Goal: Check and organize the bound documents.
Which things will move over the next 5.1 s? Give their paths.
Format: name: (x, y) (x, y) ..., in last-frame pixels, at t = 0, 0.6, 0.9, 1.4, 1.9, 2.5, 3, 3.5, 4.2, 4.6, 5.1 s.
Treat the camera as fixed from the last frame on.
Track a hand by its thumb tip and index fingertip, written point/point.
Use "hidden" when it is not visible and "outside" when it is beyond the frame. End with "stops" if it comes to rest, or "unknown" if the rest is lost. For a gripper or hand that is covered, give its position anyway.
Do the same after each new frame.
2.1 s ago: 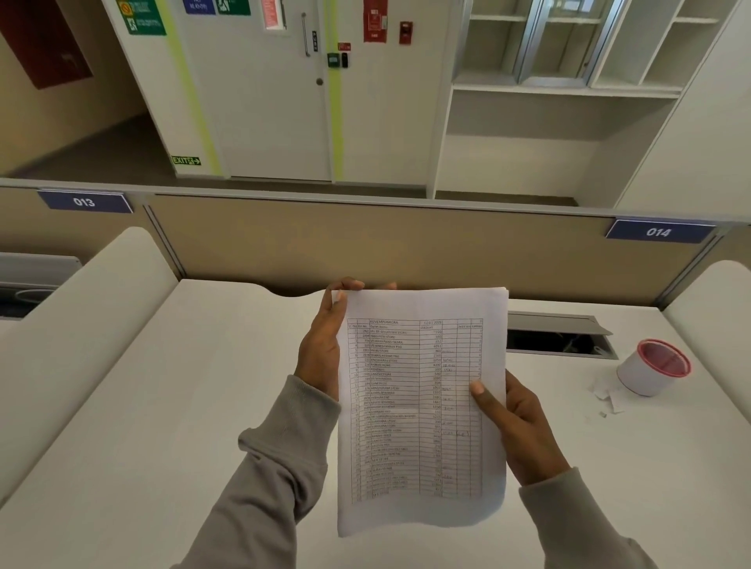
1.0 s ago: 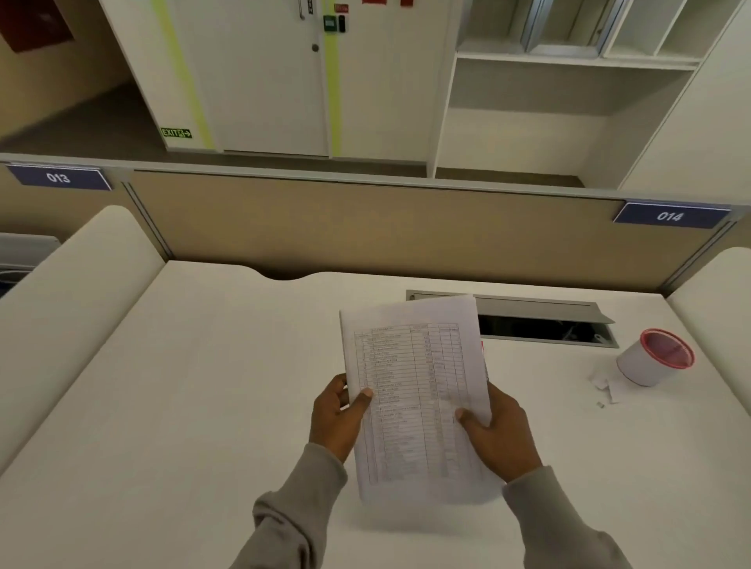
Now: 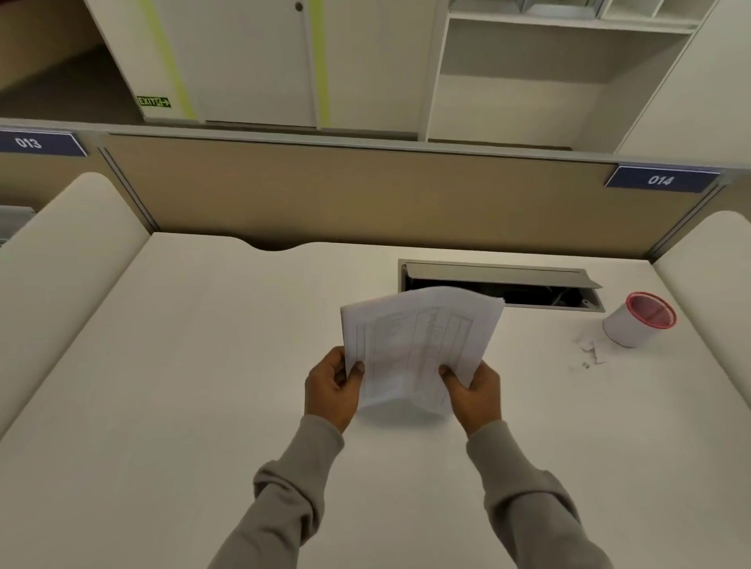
stack of printed sheets: (413, 350) (400, 339) (412, 367) (407, 370) (409, 368) (407, 360) (410, 345) (419, 315) (389, 324) (372, 311) (396, 345)
left hand: (360, 366)/(366, 357) (343, 351)/(323, 323) (362, 346)/(361, 296) (338, 360)/(337, 356) (345, 373)/(343, 367) (345, 377)/(341, 372) (342, 356)/(339, 347) (330, 301)/(315, 279) (329, 270)/(327, 249) (346, 264)/(350, 245) (323, 262)/(330, 232)
right hand: (441, 367)/(446, 354) (462, 355)/(459, 346) (460, 363)/(457, 352) (483, 384)/(494, 356) (464, 380)/(470, 367) (459, 375)/(465, 366) (469, 362)/(473, 355) (469, 367)/(472, 346) (443, 400)/(464, 388) (456, 296)/(483, 256) (448, 312)/(446, 291)

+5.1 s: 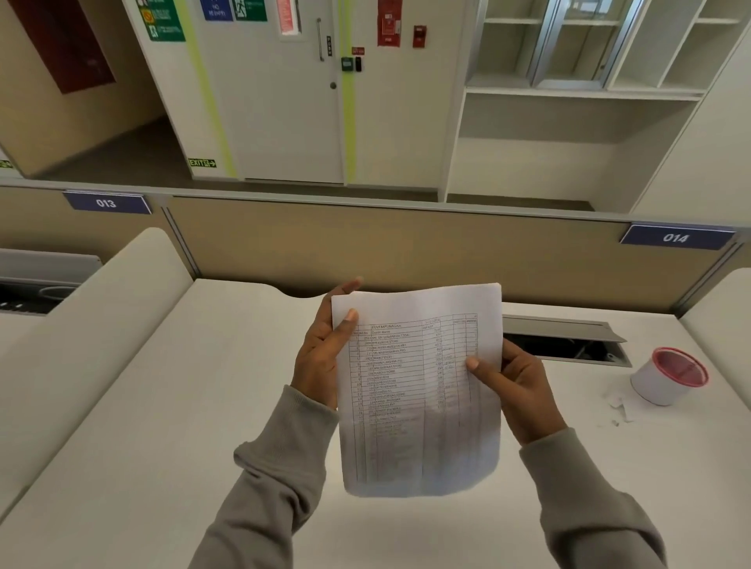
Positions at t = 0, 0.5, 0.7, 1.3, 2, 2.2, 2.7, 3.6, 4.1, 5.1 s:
stack of printed sheets: (419, 391) (431, 383) (431, 378) (432, 370) (430, 372) (428, 372) (421, 377) (419, 370) (391, 353) (408, 357)
small pink and metal stapler: (490, 375) (490, 375) (490, 375) (490, 375) (490, 375) (490, 375) (490, 375) (490, 375) (489, 372) (526, 261)
left hand: (355, 313)/(362, 286) (369, 309)/(380, 292) (365, 302)/(378, 288) (347, 282)/(382, 284) (380, 327)/(390, 318) (378, 330)/(386, 319) (389, 358)/(388, 345) (391, 357)/(388, 348) (373, 335)/(376, 326) (378, 304)/(395, 302)
right hand: (468, 361)/(466, 341) (479, 360)/(480, 346) (478, 359)/(478, 342) (472, 353)/(475, 334) (473, 358)/(472, 341) (465, 360)/(471, 340) (454, 378)/(457, 360) (454, 388)/(453, 358) (476, 373)/(500, 372) (539, 230)/(503, 244)

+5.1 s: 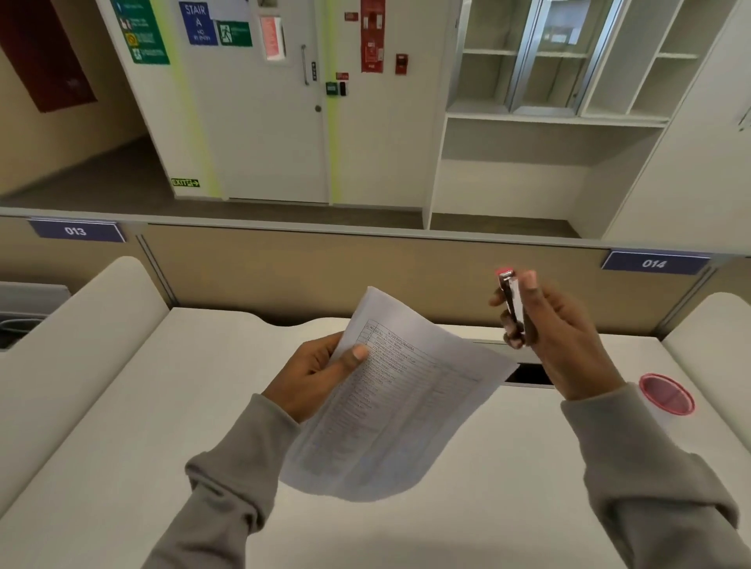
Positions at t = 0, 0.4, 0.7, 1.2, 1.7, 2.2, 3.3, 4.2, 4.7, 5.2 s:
stack of printed sheets: (393, 405) (398, 418) (383, 443) (372, 476) (367, 478) (379, 465) (349, 365) (376, 377) (398, 375) (405, 387)
small pink and metal stapler: (513, 303) (453, 320) (443, 351) (436, 379) (440, 381) (446, 361) (481, 406) (468, 409) stops
left hand: (361, 347)/(379, 343) (371, 354)/(386, 358) (377, 373)/(378, 386) (386, 397)/(389, 407) (391, 400)/(395, 409) (398, 392)/(390, 410) (319, 338)/(334, 323) (343, 346)/(355, 332) (341, 338)/(348, 328) (338, 315)/(340, 309)
right hand: (526, 274)/(489, 284) (418, 332)/(416, 307) (407, 372)/(401, 325) (411, 398)/(401, 373) (421, 410)/(411, 385) (431, 379)/(420, 360) (473, 400)/(480, 411) (452, 353)/(455, 357) (447, 364)/(440, 348) (454, 378)/(449, 363)

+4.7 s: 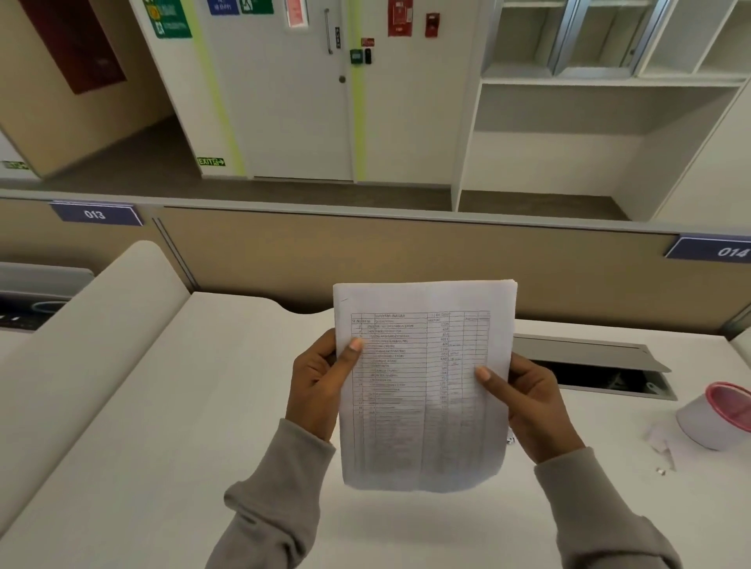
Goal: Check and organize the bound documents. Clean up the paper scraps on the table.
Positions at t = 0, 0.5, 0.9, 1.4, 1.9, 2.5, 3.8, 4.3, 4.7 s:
stack of printed sheets: (424, 385) (433, 398) (418, 390) (415, 352) (399, 389) (391, 389) (390, 376) stops
left hand: (359, 343)/(368, 331) (355, 318)/(358, 310) (345, 306)/(346, 301) (361, 351)/(364, 341) (354, 395)/(354, 389) (356, 411)/(331, 400) (359, 437)/(332, 409) (378, 407)/(364, 387) (505, 418)/(486, 392)
right hand: (481, 373)/(473, 353) (490, 392)/(484, 373) (464, 419)/(463, 397) (449, 370)/(453, 358) (436, 395)/(441, 389) (431, 439)/(443, 414) (424, 436)/(439, 426) (459, 456)/(474, 429) (567, 486)/(585, 468)

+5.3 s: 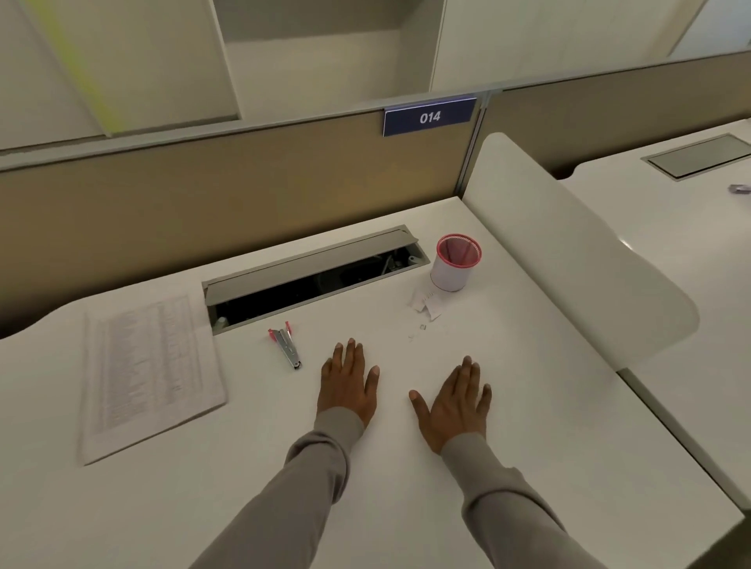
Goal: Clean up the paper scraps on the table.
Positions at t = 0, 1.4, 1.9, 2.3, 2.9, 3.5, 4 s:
bunch of white paper scraps: (426, 305) (420, 315) (421, 316) (417, 319) (429, 318) (427, 319) (448, 286)
right hand: (416, 388)/(465, 366) (426, 306)/(436, 293) (410, 311)/(423, 294) (407, 318)/(413, 304) (415, 323)/(442, 296) (431, 319)/(429, 317) (439, 292)/(447, 285)

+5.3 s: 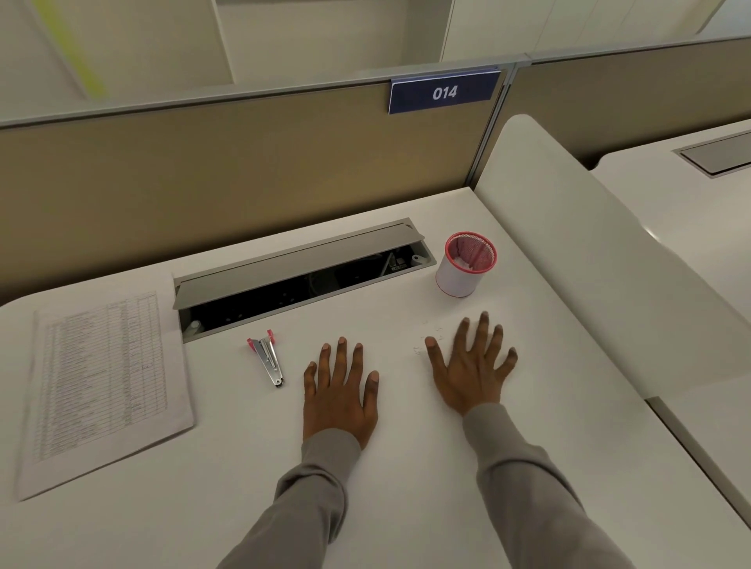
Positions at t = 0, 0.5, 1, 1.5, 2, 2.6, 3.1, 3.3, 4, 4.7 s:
pinch of tiny scraps and staples: (421, 344) (421, 344) (421, 344) (421, 344) (418, 325) (412, 333) (411, 327) (421, 331) (471, 241) hidden
right hand: (432, 341)/(468, 322) (415, 338)/(423, 306) (407, 370)/(407, 334) (403, 355)/(452, 333) (422, 326)/(423, 311) (436, 366)/(423, 361) (436, 363)/(423, 353) (428, 335)/(425, 336) (485, 239)/(469, 241) (476, 251)/(468, 246)

